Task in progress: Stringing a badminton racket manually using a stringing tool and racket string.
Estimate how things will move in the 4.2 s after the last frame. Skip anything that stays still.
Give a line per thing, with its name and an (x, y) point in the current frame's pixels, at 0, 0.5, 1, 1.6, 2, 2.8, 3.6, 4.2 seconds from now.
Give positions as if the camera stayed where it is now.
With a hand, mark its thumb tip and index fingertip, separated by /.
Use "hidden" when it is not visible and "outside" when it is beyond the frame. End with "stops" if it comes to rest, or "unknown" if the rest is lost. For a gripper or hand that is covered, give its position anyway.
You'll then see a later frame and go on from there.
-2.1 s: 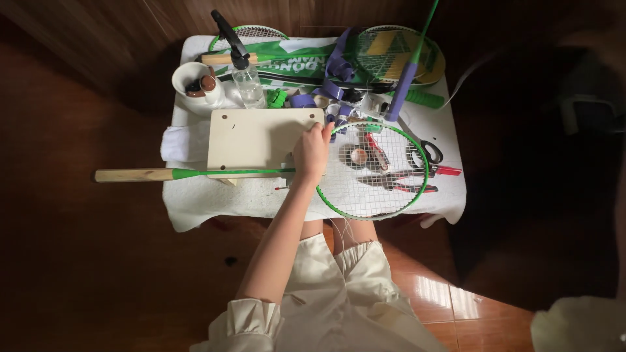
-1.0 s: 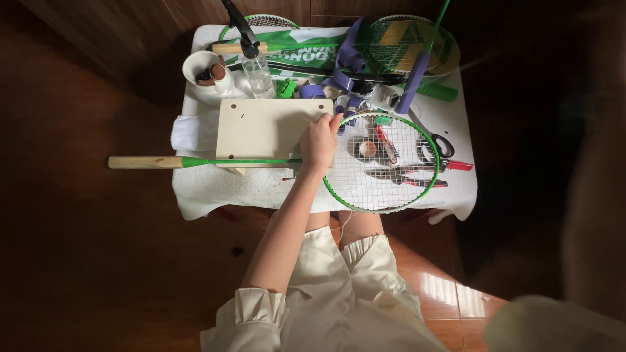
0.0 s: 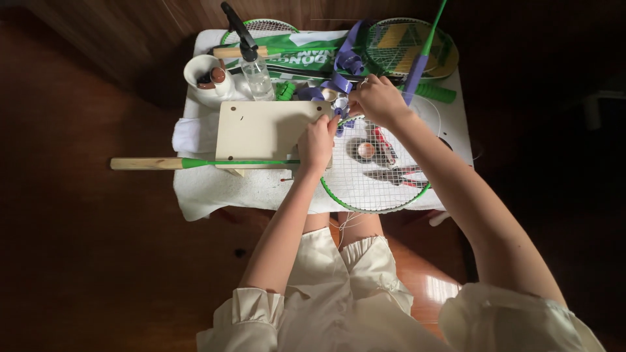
white racket string: (356, 102) (473, 73) (413, 79) (355, 102) (467, 90) (354, 103) (358, 100) hidden
right hand: (350, 115)/(355, 108) (514, 67)/(515, 58) (415, 88)/(414, 80) (356, 101)/(358, 100) (528, 64)/(535, 54) (352, 117)/(357, 111) (353, 108)/(359, 105) unknown

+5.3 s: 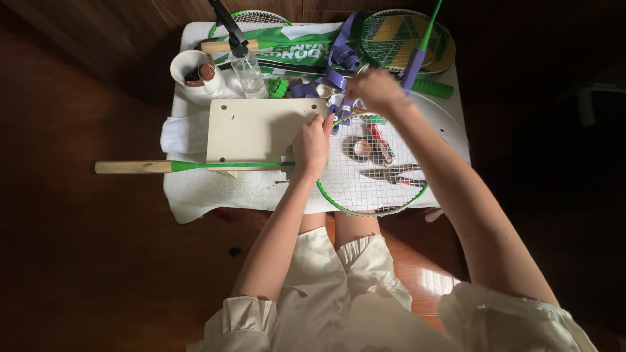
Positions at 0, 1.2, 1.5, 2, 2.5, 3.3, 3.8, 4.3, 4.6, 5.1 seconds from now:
white racket string: (350, 94) (364, 70) (364, 60) (363, 55) (364, 58) (363, 59) (364, 58) (372, 69) (368, 70) (363, 71)
left hand: (333, 114)/(325, 130) (335, 91)/(336, 98) (336, 87)/(333, 97) (335, 85)/(333, 90) (335, 85)/(334, 92) (333, 86)/(331, 94) (334, 87)/(334, 95) (335, 96)/(335, 99) (331, 102)/(326, 96) (315, 241)/(319, 235)
right hand: (349, 100)/(350, 100) (421, 131)/(420, 141) (420, 134)/(418, 125) (366, 179)/(353, 179) (358, 166)/(348, 168) (360, 151)/(346, 149) (362, 130)/(356, 127) (393, 121)/(402, 133) (398, 121)/(404, 118) (429, 215)/(423, 204)

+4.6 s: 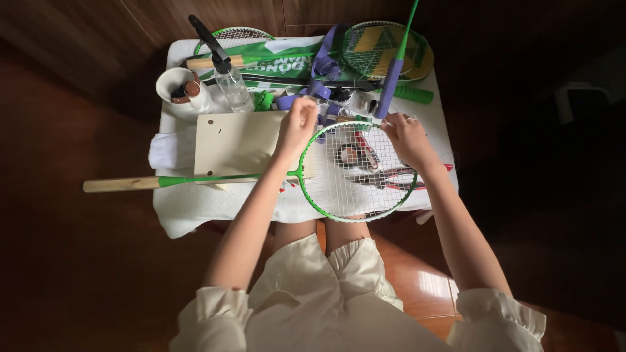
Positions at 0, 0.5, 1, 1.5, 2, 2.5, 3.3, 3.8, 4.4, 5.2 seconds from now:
left hand: (316, 110)/(311, 105) (306, 248)/(309, 242) (341, 267)/(340, 261) (321, 263)/(323, 257) (324, 261)/(326, 256) (318, 233)/(320, 228) (310, 196)/(324, 195) (313, 197)/(327, 197) (313, 196)/(327, 194) (282, 171)/(322, 145)
right hand: (383, 126)/(389, 123) (417, 217)/(411, 206) (341, 141)/(337, 138) (325, 122)/(320, 126) (329, 123)/(321, 131) (323, 128)/(320, 129) (317, 131)/(318, 133) (318, 126)/(318, 127) (322, 128)/(321, 129) (329, 125)/(325, 124)

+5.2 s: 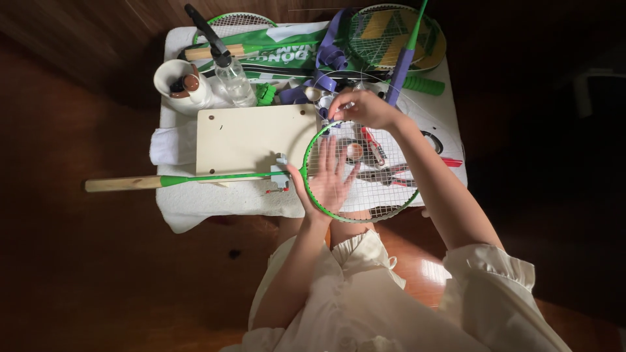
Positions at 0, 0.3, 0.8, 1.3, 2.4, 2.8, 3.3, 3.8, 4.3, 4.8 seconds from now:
left hand: (285, 165)/(326, 138) (285, 155)/(320, 131) (287, 153)/(322, 130) (286, 153)/(323, 131) (284, 155)/(321, 132) (282, 156)/(320, 132) (283, 156)/(321, 132) (282, 159)/(321, 135) stops
right hand: (334, 117)/(329, 115) (334, 119)/(329, 119) (324, 116)/(321, 114) (325, 122)/(319, 125) (324, 123)/(321, 123) (326, 121)/(324, 120) (321, 124)/(319, 126) (325, 126)/(324, 125) (334, 133)/(329, 135) (334, 134)/(328, 138)

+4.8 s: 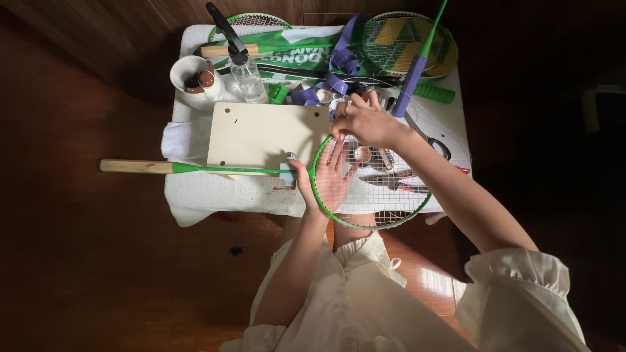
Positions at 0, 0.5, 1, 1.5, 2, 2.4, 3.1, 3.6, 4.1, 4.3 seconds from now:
white racket string: (360, 78) (380, 84) (380, 84) (380, 84) (345, 128) (342, 130) (342, 128) (339, 137) (336, 132) (377, 90)
left hand: (291, 161)/(332, 139) (295, 157)/(338, 137) (299, 155)/(350, 141) (298, 156)/(346, 138) (298, 155)/(339, 135) (299, 155)/(337, 136) (299, 156)/(338, 142) (299, 155)/(334, 143) (298, 154)/(335, 142) (300, 155)/(339, 141)
right hand: (345, 137)/(339, 140) (391, 120)/(391, 102) (442, 206)/(448, 193) (377, 134)/(378, 120) (343, 136)/(334, 127) (338, 142)/(324, 122) (343, 143)/(328, 125) (341, 147)/(341, 140) (343, 142)/(340, 131) (369, 132)/(363, 119)

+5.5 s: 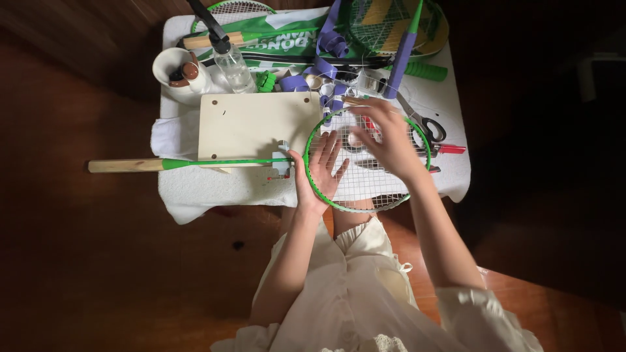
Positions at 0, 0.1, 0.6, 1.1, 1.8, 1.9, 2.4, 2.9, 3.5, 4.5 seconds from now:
white racket string: (362, 74) (362, 74) (322, 128) (323, 128) (318, 127) (318, 127) (314, 136) (313, 136) (316, 135) (315, 142)
left hand: (289, 151)/(326, 133) (289, 150)/(325, 133) (287, 150)/(327, 134) (288, 151)/(320, 135) (289, 152)/(319, 139) (289, 153)/(319, 139) (287, 151)/(320, 138) (287, 150)/(319, 138) (293, 153)/(314, 140) (294, 151)/(313, 144)
right hand: (354, 131)/(355, 110) (333, 128)/(330, 107) (326, 137)/(320, 118) (328, 138)/(319, 116) (322, 137)/(319, 136) (323, 137)/(318, 136) (321, 139)/(313, 130) (318, 144)/(312, 127) (324, 145)/(313, 126) (320, 145)/(316, 142)

